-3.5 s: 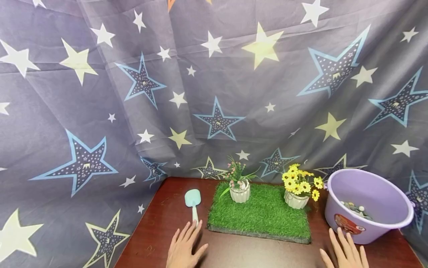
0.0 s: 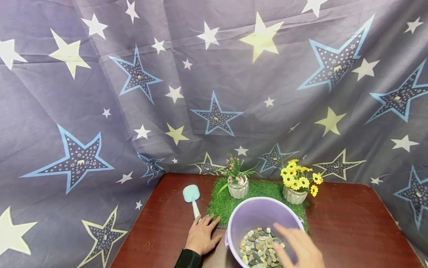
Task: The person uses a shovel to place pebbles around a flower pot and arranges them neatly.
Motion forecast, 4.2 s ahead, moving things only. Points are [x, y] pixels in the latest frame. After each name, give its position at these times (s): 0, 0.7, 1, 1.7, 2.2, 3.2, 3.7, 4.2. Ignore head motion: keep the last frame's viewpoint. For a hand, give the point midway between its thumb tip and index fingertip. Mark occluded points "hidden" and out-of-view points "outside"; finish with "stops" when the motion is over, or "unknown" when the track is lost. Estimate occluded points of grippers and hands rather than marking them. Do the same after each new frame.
light blue shovel: [193, 199] [193, 199] [193, 199] [192, 197] [191, 194] [251, 173] [258, 177] [263, 177]
left hand: [212, 225] [213, 225] [212, 222] [191, 202] [186, 204] [227, 186] [233, 189] [238, 189]
right hand: [263, 232] [286, 212] [286, 213] [286, 213] [286, 212] [285, 212] [288, 210] [273, 182]

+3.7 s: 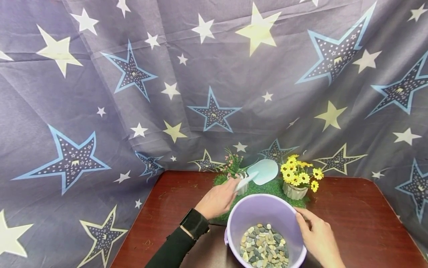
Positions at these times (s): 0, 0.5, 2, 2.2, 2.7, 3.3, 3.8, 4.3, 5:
light blue shovel: [257, 174] [263, 174] [272, 173] [270, 174] [267, 174] [268, 173] [274, 170] [280, 196] [271, 230]
left hand: [231, 186] [236, 186] [244, 174] [249, 177] [250, 176] [246, 177] [246, 177] [232, 204] [230, 205]
right hand: [287, 207] [272, 179] [261, 164] [259, 166] [260, 158] [274, 185] [285, 181] [292, 198] [263, 213]

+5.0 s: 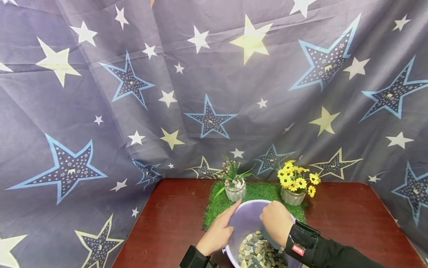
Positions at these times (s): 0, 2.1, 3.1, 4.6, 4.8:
light blue shovel: [269, 236] hidden [254, 249] [259, 241] [262, 238]

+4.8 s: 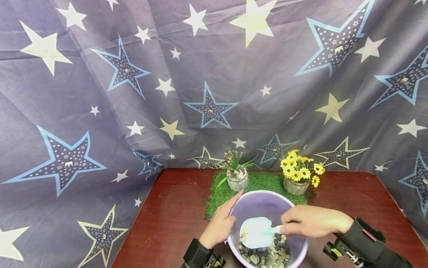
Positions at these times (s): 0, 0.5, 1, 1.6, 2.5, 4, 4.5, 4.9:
light blue shovel: [263, 232] [284, 215] [332, 204] [318, 214] [316, 205] hidden [320, 207] [327, 209]
scoopful of pebbles: [243, 234] [261, 213] [312, 193] [303, 206] [304, 200] stops
right hand: [279, 229] [304, 218] [344, 218] [324, 225] [318, 211] unknown

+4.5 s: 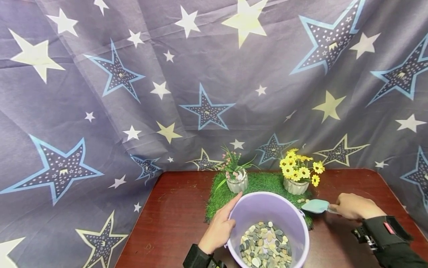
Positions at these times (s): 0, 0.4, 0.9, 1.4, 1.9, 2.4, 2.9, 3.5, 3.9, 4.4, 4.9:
light blue shovel: [320, 207] [328, 208] [326, 193] [272, 219] [260, 220] [264, 231] [261, 236] [257, 242] [257, 239] [255, 233] [254, 235]
right hand: [324, 210] [332, 212] [329, 201] [278, 217] [257, 207] [264, 221] unknown

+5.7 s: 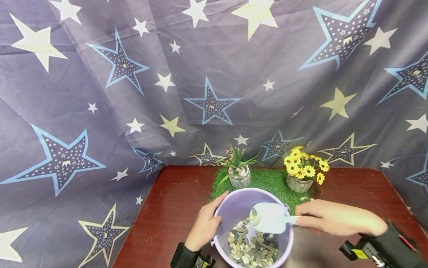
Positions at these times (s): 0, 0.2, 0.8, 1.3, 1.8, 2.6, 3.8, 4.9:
purple plastic bucket: [253, 229] [240, 228] [208, 226] [202, 225] stops
light blue shovel: [276, 219] [298, 207] [311, 201] [300, 213] [300, 212] [299, 208] [300, 208] [293, 206]
scoopful of pebbles: [255, 217] [277, 203] [293, 191] [290, 201] [293, 199] stops
left hand: [215, 203] [204, 205] [175, 208] [169, 208] stops
right hand: [293, 222] [314, 215] [320, 214] [299, 230] [290, 223] [288, 212] [291, 209] [285, 207]

